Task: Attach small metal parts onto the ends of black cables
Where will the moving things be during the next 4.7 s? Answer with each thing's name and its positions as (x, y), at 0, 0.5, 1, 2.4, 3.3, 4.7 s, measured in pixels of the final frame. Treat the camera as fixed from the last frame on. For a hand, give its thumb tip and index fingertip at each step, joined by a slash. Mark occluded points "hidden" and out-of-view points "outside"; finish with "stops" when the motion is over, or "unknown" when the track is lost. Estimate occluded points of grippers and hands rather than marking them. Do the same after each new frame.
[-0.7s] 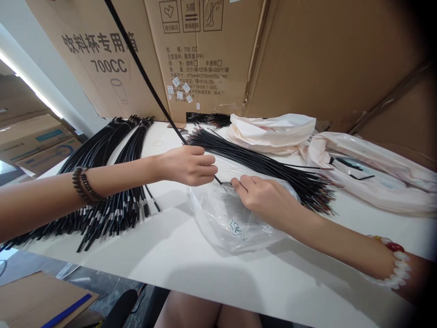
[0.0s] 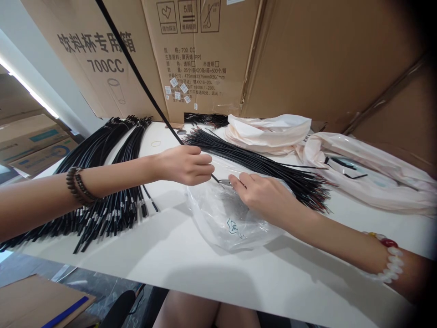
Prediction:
black cable: (143, 85) (151, 84) (154, 84) (151, 95) (144, 105) (132, 129)
right hand: (250, 185)/(235, 180) (251, 185)/(239, 184) (251, 184)/(238, 181) (252, 184)/(240, 181) (247, 188)/(239, 189) (251, 187)/(242, 188)

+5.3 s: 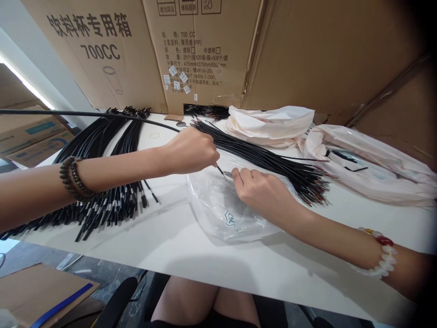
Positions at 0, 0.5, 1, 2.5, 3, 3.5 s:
black cable: (130, 118) (132, 115) (132, 115) hidden hidden (138, 95)

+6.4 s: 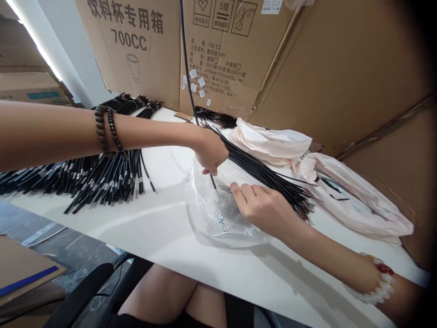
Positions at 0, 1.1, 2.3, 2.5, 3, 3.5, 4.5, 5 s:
black cable: hidden (184, 76) (185, 79) (186, 78) (187, 81) (185, 82) (182, 84) (151, 111)
red thread snips: (231, 190) (230, 193) (229, 192) (230, 190) (230, 188) (229, 188) (235, 194) (236, 201)
right hand: (246, 190)/(236, 184) (244, 192)/(234, 186) (240, 190)/(234, 187) (242, 189)/(238, 189) (248, 188)/(243, 193) (246, 189)/(242, 194) (254, 196)/(248, 202) (233, 203)/(231, 200)

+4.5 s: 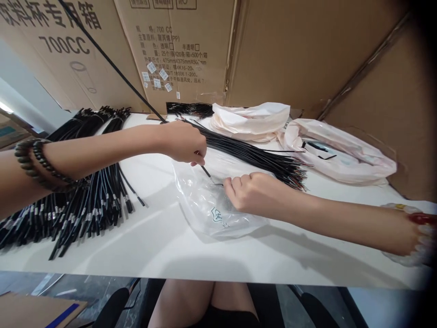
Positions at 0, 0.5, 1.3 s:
black cable: (128, 84) (101, 124) (88, 133)
left hand: (201, 157)/(191, 164) (195, 153)/(182, 159) (186, 155)/(175, 159)
right hand: (243, 182)/(240, 190) (223, 197)/(221, 194) (226, 182)/(227, 183)

